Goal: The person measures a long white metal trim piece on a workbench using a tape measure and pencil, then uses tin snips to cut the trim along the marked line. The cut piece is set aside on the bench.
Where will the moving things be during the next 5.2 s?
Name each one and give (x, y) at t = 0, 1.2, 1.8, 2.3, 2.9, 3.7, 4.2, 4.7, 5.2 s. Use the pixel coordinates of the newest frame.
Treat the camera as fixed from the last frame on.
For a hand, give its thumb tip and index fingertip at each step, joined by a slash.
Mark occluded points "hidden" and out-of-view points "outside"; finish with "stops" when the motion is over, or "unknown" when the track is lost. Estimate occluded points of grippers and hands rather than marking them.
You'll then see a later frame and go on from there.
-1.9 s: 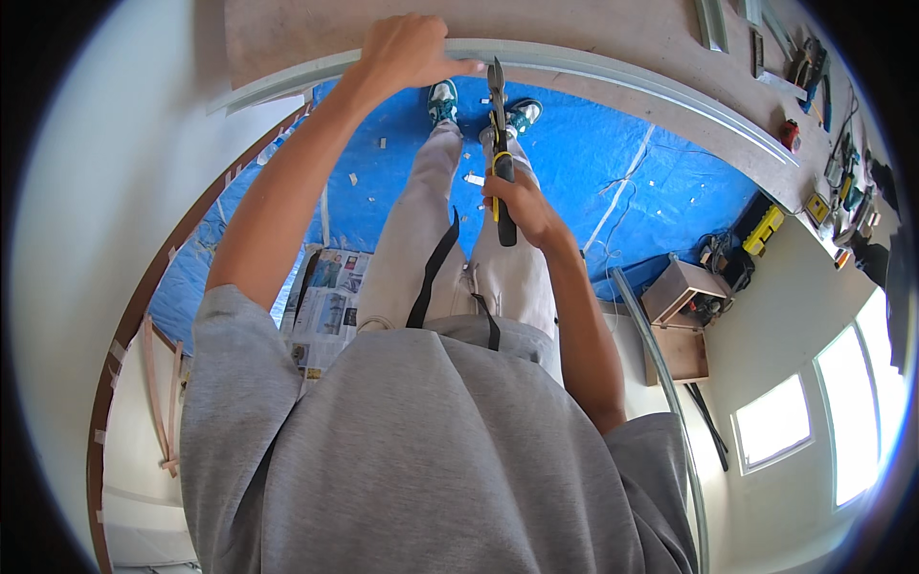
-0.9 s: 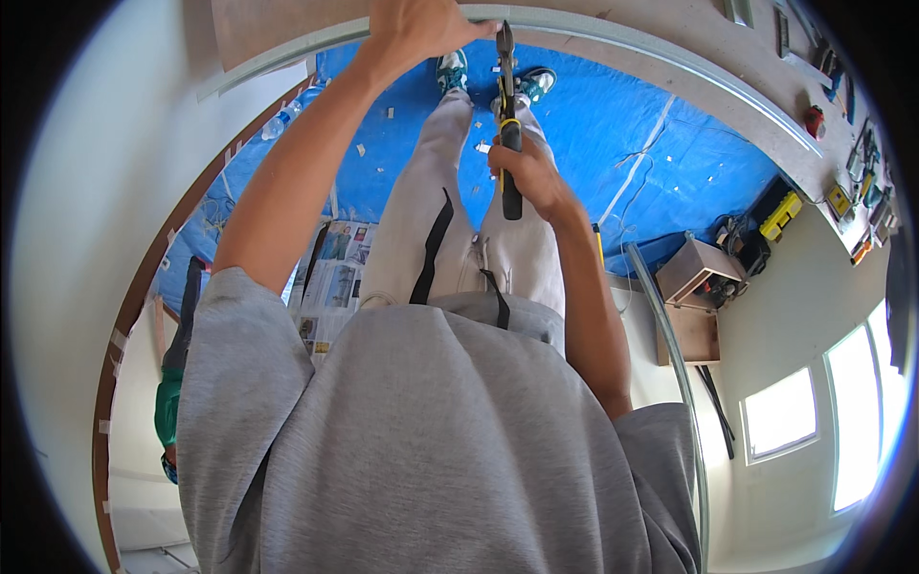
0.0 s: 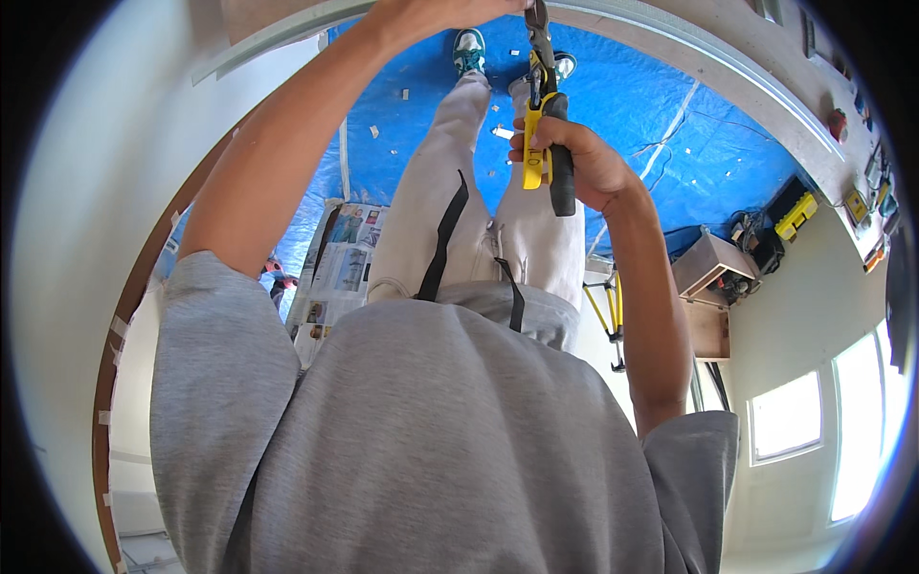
long silver-white metal trim channel: (553, 1) (596, 12) (529, 0) (524, 8) (524, 8) (524, 8) (524, 8) (530, 3) (572, 73)
yellow and black tin snips: (546, 100) (530, 98) (533, 106) (529, 111) (526, 113) (527, 110) (523, 108) (561, 127) (746, 236)
left hand: outside (518, 4)/outside (493, 12)/outside (507, 81)/(429, 22) (546, 193)/(538, 149) (548, 187)/(535, 141) (484, 115)/(452, 52) (461, 12)/outside (458, 119)/(453, 69)
right hand: (528, 133)/(514, 132) (508, 125)/(515, 137) (512, 131)/(524, 141) (509, 137)/(523, 137) (505, 141)/(518, 139) (510, 139)/(514, 147) (504, 134)/(511, 143) (541, 159)/(538, 161) (720, 258)/(728, 241)

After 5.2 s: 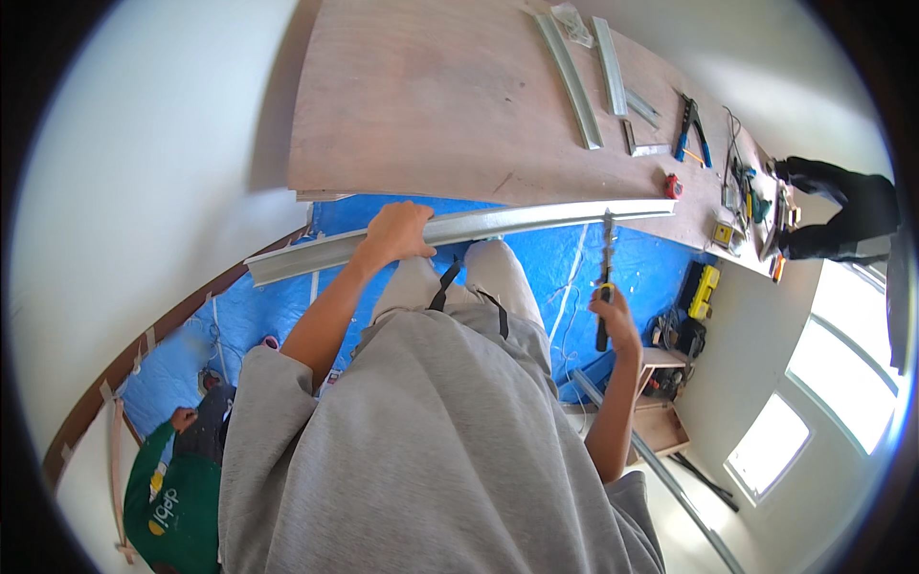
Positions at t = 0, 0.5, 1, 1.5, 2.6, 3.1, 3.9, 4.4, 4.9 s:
long silver-white metal trim channel: (481, 224) (500, 238) (606, 220) (611, 198) (573, 173) (615, 212) (631, 202) (665, 192) (697, 168)
yellow and black tin snips: (605, 284) (557, 128) (569, 138) stops
left hand: (427, 252)/(424, 226) (449, 273)/(436, 243) (505, 268)/(489, 220) (498, 181)/(504, 127) (449, 150)/(454, 125) (495, 140)/(512, 117) (516, 43)/outside (590, 99)/(606, 49) (645, 175)/(651, 140)
right hand: (589, 301)/(595, 293) (551, 149)/(575, 114) (611, 217)/(598, 178) (623, 228)/(633, 207) (575, 242)/(610, 230) (597, 229)/(619, 201) (608, 243)/(624, 209) (674, 258)/(686, 236) (713, 244)/(726, 223)

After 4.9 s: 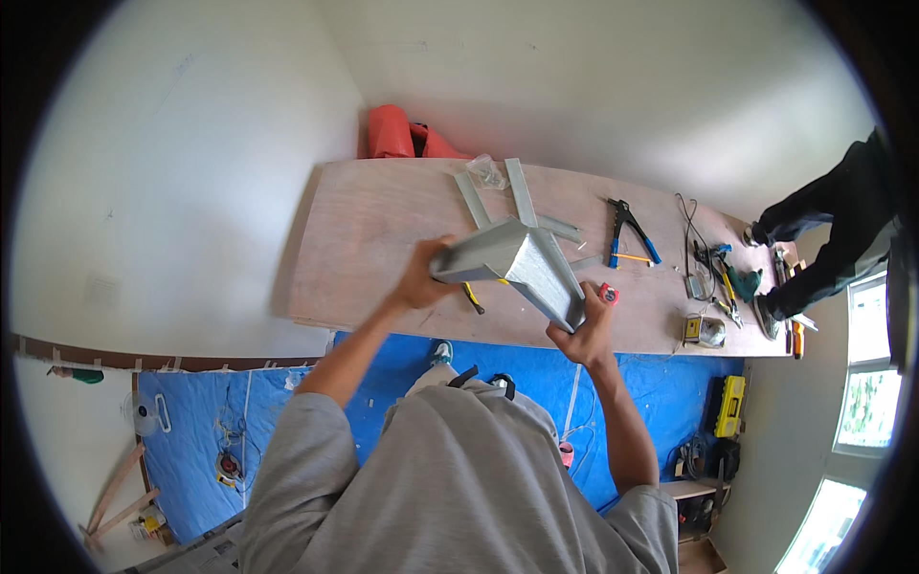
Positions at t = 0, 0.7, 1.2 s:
long silver-white metal trim channel: (514, 255) (513, 196) (501, 176)
left hand: (460, 279)/(452, 248) (399, 173)/(395, 144) (401, 138)/(396, 119)
right hand: (552, 322)/(566, 296) (581, 287)/(596, 262) (579, 267)/(593, 244)

